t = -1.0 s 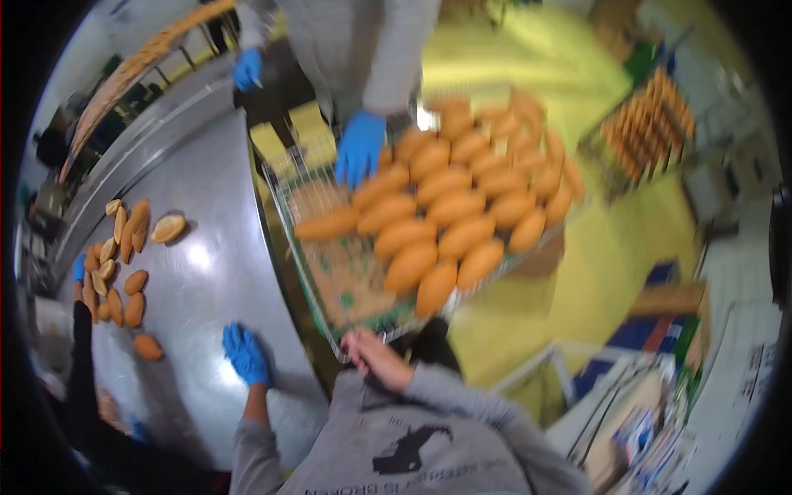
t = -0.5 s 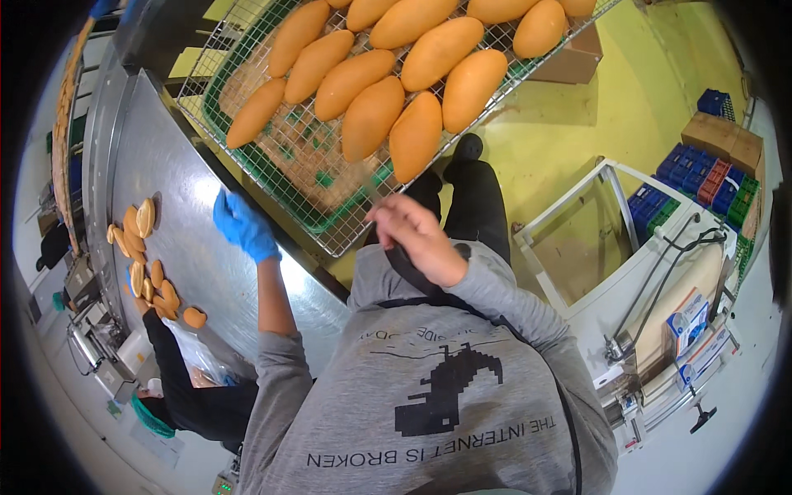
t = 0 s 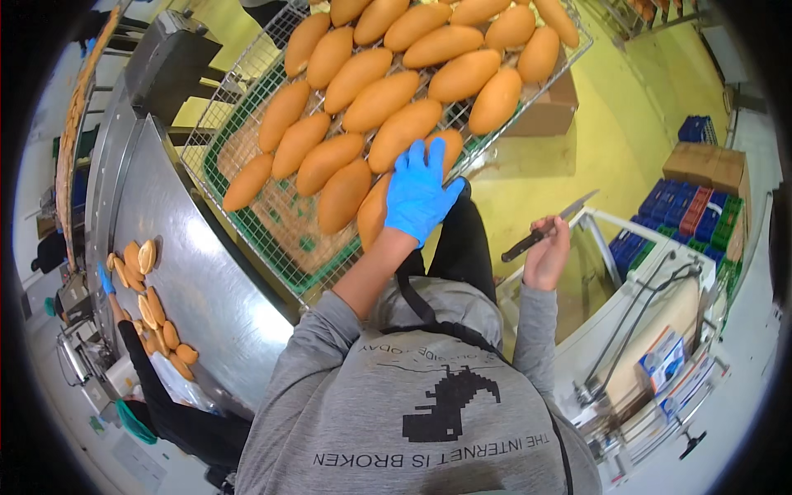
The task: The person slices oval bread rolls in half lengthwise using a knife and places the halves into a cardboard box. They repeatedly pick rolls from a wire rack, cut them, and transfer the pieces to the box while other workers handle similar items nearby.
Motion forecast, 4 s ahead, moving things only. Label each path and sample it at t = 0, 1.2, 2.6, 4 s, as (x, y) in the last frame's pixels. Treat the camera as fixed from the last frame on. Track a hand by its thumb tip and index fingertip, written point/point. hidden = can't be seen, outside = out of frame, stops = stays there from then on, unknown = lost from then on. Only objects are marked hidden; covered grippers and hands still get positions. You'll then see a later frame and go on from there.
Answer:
black-handled knife: (547, 228) (528, 21) (364, 66) (265, 217)
oval bread roll: (436, 156) (423, 191) hidden hidden
oval bread roll: (375, 213) (375, 213) (305, 253) (190, 424)
oval bread roll: hidden hidden (201, 253) (238, 305)
left hand: (454, 181)/(435, 141) (337, 169)/(343, 102) (206, 281)/(226, 209) (185, 313)/(189, 255)
right hand: (558, 216)/(550, 216) (456, 102)/(479, 80) (272, 139)/(280, 125) (261, 265)/(267, 250)

